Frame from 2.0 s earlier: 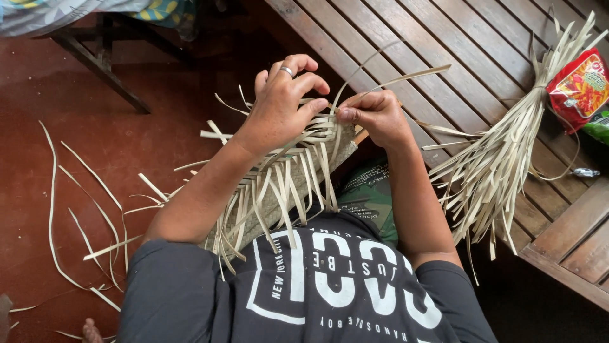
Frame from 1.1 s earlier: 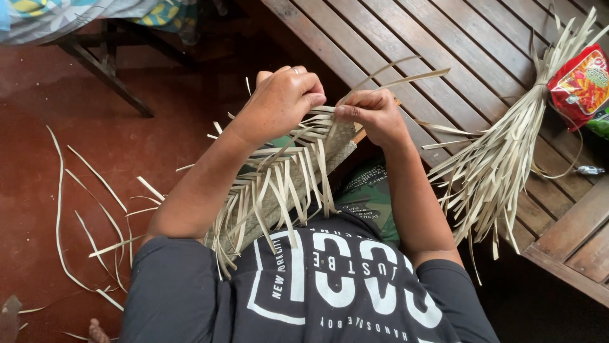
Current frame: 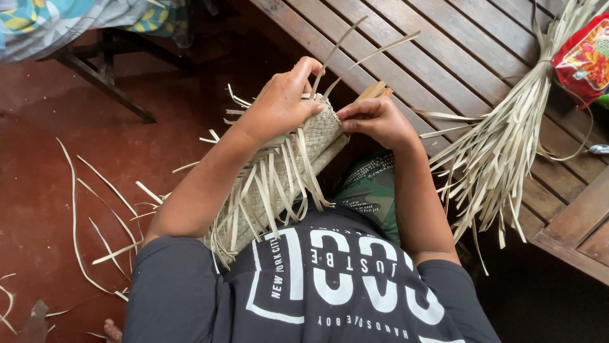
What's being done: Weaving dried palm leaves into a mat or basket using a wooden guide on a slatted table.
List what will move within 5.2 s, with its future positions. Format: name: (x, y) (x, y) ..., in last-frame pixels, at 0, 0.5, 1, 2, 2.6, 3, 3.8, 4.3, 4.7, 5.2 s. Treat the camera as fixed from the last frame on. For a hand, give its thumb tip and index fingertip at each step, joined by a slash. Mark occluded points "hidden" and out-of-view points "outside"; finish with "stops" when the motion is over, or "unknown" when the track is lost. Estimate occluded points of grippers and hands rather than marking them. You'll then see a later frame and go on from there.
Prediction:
woven palm leaf mat with loose strips: (276, 173) (273, 180) (271, 182) stops
left hand: (320, 109)/(320, 80) (306, 109)/(314, 102) (295, 120)/(293, 124) (297, 128)/(290, 127) (311, 93)/(317, 93) (291, 108)/(299, 110) (296, 107)/(300, 117) (309, 99)/(304, 105) (315, 107)/(317, 102) (325, 107)/(316, 111)
right hand: (342, 129)/(337, 117) (338, 126)/(338, 120) (340, 126)/(338, 120) (326, 130)/(324, 115) (334, 111)/(333, 107) (334, 111)/(332, 114) (330, 112)/(332, 116) (325, 112)/(329, 114) (325, 110)/(332, 112) (330, 109)/(335, 96)

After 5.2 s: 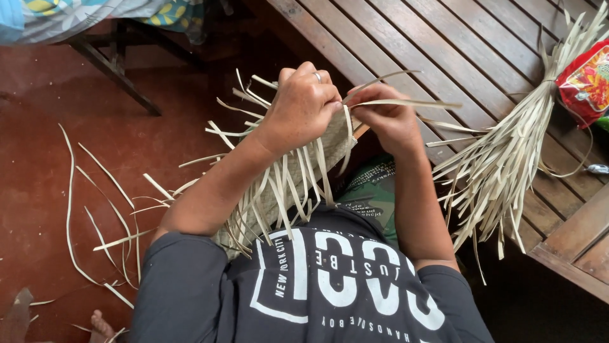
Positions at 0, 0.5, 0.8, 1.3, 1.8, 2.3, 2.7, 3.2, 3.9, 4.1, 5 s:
left hand: (341, 107)/(332, 111) (342, 110)/(340, 119) (349, 103)/(317, 109) (346, 106)/(334, 120) (342, 110)/(338, 116) (344, 111)/(340, 116) (345, 116)/(342, 116) (364, 95)/(357, 103) (334, 112)/(344, 112) (333, 106)/(343, 113) (359, 95)/(370, 87)
right hand: (346, 109)/(351, 97) (348, 98)/(353, 100) (353, 97)/(356, 103) (347, 98)/(351, 97) (359, 94)/(368, 91) (346, 123)/(348, 121) (350, 120)/(351, 114) (344, 120)/(347, 117) (346, 121)/(349, 112) (349, 120)/(351, 118) (361, 116)/(357, 121)

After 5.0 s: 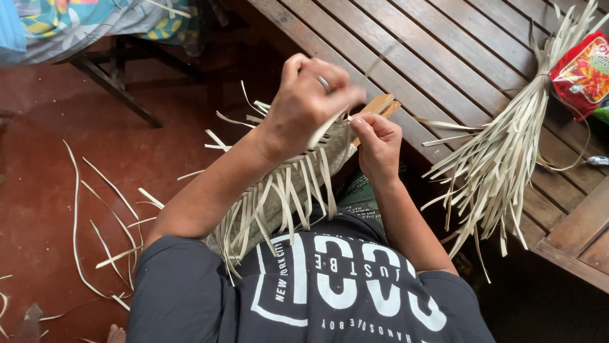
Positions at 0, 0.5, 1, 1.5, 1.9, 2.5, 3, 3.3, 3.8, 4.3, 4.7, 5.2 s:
left hand: (348, 100)/(359, 92) (346, 114)/(342, 117) (344, 115)/(334, 118) (340, 116)/(340, 116) (343, 115)/(341, 121) (342, 116)/(342, 124) (339, 115)/(342, 120) (343, 119)/(343, 120) (345, 119)/(347, 119) (351, 116)/(354, 115) (350, 114)/(356, 113) (333, 103)/(336, 116)
right hand: (353, 120)/(350, 125) (353, 113)/(350, 117) (351, 106)/(356, 106) (350, 105)/(357, 107) (353, 104)/(371, 106) (362, 110)/(362, 109) (356, 101)/(358, 102) (351, 101)/(355, 100) (354, 118)/(361, 103) (356, 116)/(359, 111) (355, 105)/(356, 100) (354, 86)/(355, 76)

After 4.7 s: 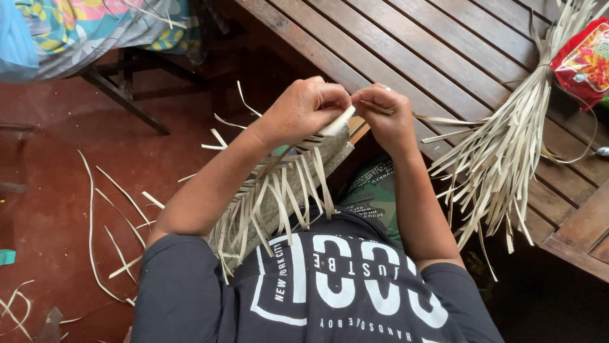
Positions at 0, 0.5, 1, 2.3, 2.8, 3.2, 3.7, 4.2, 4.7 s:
woven palm leaf mat with loose strips: (280, 185) (275, 185) (275, 186) (290, 190) stops
left hand: (343, 114)/(348, 112) (327, 103)/(330, 116) (322, 96)/(334, 106) (348, 122)/(344, 124) (346, 124)/(351, 122) (350, 134)/(357, 126) (351, 127)/(358, 119) (356, 131)/(361, 124) (350, 131)/(357, 121)
right hand: (350, 104)/(350, 99) (346, 85)/(347, 76) (323, 123)/(321, 108) (364, 121)/(362, 130) (352, 134)/(363, 130) (349, 130)/(373, 125) (348, 133)/(359, 125) (354, 130)/(363, 128) (350, 129)/(368, 121)

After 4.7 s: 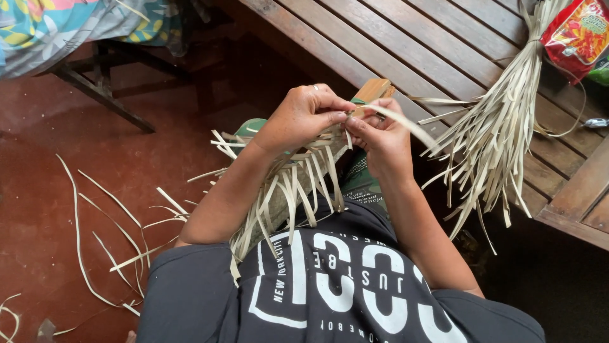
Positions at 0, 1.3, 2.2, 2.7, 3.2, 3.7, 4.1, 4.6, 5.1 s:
right hand: (346, 115)/(364, 106) (349, 109)/(348, 100) (352, 104)/(354, 106) (351, 101)/(350, 104) (352, 102)/(356, 105) (354, 110)/(362, 110) (350, 108)/(356, 108) (351, 106)/(357, 106) (355, 107)/(361, 105)

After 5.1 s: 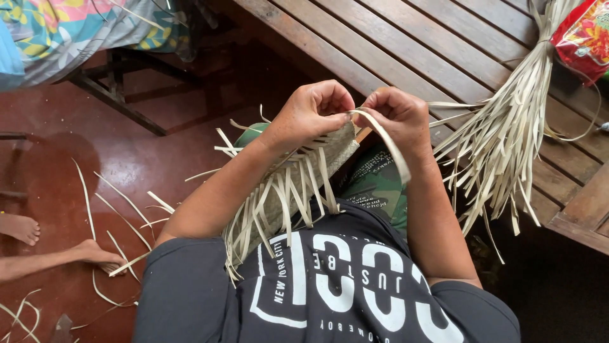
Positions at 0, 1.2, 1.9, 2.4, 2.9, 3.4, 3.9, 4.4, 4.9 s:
left hand: (351, 121)/(356, 110) (348, 117)/(353, 107) (324, 115)/(332, 104) (316, 103)/(327, 111) (329, 117)/(331, 110) (326, 108)/(320, 110) (334, 110)/(323, 114) (322, 114)/(319, 114) (319, 107)/(317, 111)
right hand: (356, 111)/(362, 109) (359, 109)/(360, 102) (346, 108)/(347, 103) (342, 112)/(344, 106) (343, 114)/(344, 102) (342, 107)/(344, 100) (344, 107)/(343, 100) (345, 109)/(343, 101) (338, 110)/(341, 104)

